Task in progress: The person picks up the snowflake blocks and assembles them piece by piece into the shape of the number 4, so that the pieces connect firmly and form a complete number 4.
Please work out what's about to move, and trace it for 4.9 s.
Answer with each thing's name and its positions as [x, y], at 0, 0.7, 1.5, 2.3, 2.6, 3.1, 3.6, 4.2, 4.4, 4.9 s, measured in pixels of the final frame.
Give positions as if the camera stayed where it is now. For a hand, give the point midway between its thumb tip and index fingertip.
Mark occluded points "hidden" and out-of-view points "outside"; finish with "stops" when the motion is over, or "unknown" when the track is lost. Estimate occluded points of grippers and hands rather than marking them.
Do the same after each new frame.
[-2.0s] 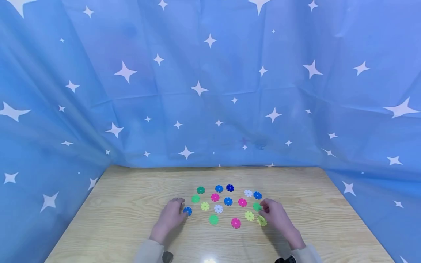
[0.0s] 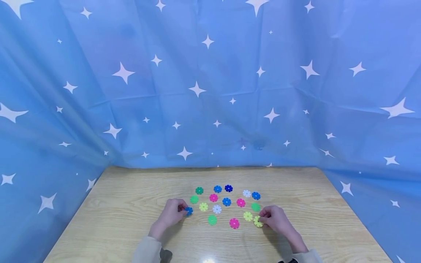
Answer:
blue snowflake block: [189, 210] [195, 207] [205, 206] [209, 206] stops
yellow snowflake block: [258, 221] [240, 213] [224, 208] [217, 208] stops
left hand: [193, 212] [198, 209] [208, 207] [212, 207] stops
right hand: [265, 221] [248, 212] [231, 207] [224, 206] stops

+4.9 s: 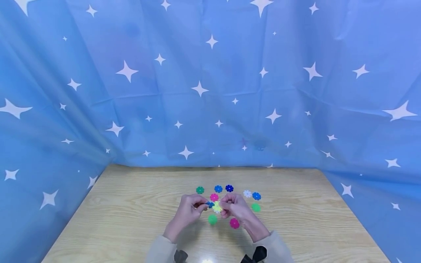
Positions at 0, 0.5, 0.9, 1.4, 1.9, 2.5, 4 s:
blue snowflake block: [210, 205] [208, 198] [208, 198] [210, 204] [209, 204] [207, 199] [204, 198]
yellow snowflake block: [218, 207] [216, 201] [215, 201] [216, 206] [215, 206] [214, 200] [211, 199]
right hand: [224, 205] [222, 198] [221, 200] [224, 206] [221, 204] [228, 197] [262, 209]

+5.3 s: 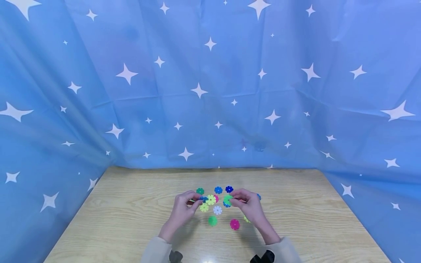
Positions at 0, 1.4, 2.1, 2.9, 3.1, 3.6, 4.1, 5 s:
green snowflake block: [228, 199] [218, 199] [216, 195] stops
blue snowflake block: [259, 197] [259, 197] [257, 196] [256, 195] [257, 196] [257, 197] [255, 195] [228, 194]
right hand: [235, 198] [226, 201] [241, 188] [260, 195] [262, 197] [263, 199] [261, 195] [235, 197]

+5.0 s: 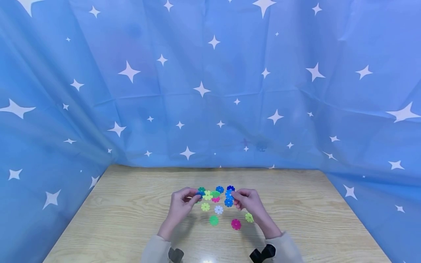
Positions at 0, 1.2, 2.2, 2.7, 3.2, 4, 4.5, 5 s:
blue snowflake block: [201, 194] [201, 193] [201, 191] [196, 190] [189, 190] [180, 185] [177, 184] [176, 184]
yellow snowflake block: [208, 195] [208, 196] [208, 193] [204, 191] [198, 190] [188, 186] [185, 185] [185, 185]
green snowflake block: [216, 194] [216, 195] [215, 192] [211, 191] [206, 190] [196, 185] [193, 184] [193, 184]
blue snowflake block: [230, 194] [224, 193] [222, 192] [219, 191] [213, 190] [204, 186] [201, 185] [200, 185]
left hand: [206, 195] [206, 196] [206, 192] [212, 196] [209, 195] [200, 189] stops
right hand: [237, 197] [232, 197] [230, 195] [225, 193] [227, 193] [250, 203] stops

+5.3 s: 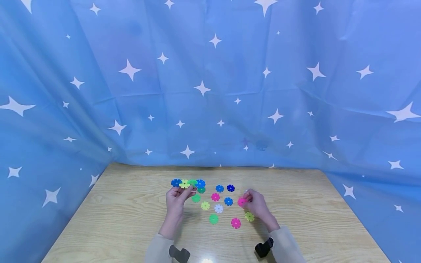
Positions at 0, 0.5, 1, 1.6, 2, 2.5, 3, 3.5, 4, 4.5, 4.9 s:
pink snowflake block: [242, 202] [234, 193] [220, 187] [216, 186] [215, 186] [215, 183] [213, 181] [207, 181] stops
left hand: [197, 188] [199, 188] [201, 189] [202, 189] [203, 189] [205, 186] [202, 185] [196, 185] stops
right hand: [250, 203] [240, 193] [228, 188] [224, 187] [222, 186] [222, 184] [226, 187] [246, 204] [255, 215] stops

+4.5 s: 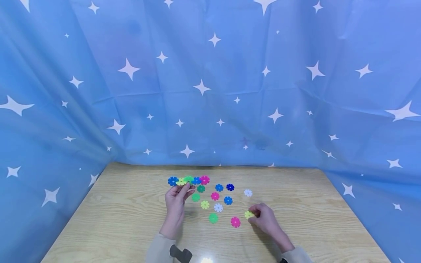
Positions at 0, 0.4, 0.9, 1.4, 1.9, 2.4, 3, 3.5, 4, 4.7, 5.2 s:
blue snowflake block: [172, 181] [173, 181] [174, 181] [177, 182] [180, 183] [180, 183] [179, 183] [181, 184] [179, 184] [177, 184] [174, 183]
yellow snowflake block: [181, 181] [182, 182] [183, 182] [185, 182] [188, 184] [188, 183] [187, 185] [190, 185] [188, 186] [185, 186] [182, 184]
green snowflake block: [189, 179] [189, 179] [190, 180] [193, 181] [196, 182] [196, 182] [195, 184] [197, 184] [196, 186] [193, 186] [190, 184]
blue snowflake block: [197, 180] [197, 181] [198, 181] [200, 183] [203, 184] [203, 183] [203, 185] [205, 187] [203, 186] [200, 187] [198, 186]
pink snowflake block: [205, 180] [205, 180] [206, 180] [208, 182] [212, 183] [211, 183] [211, 185] [213, 187] [211, 187] [208, 188] [207, 186]
yellow snowflake block: [249, 215] [249, 214] [242, 204] [229, 191] [221, 186] [220, 185] [219, 187] [220, 189] [218, 188] [215, 190] [214, 188]
left hand: [194, 185] [194, 184] [195, 185] [198, 186] [201, 187] [201, 187] [202, 188] [203, 189] [210, 191] stops
right hand: [255, 217] [256, 217] [249, 204] [238, 191] [229, 184] [227, 184] [225, 184] [225, 185] [224, 185] [221, 189] [228, 185]

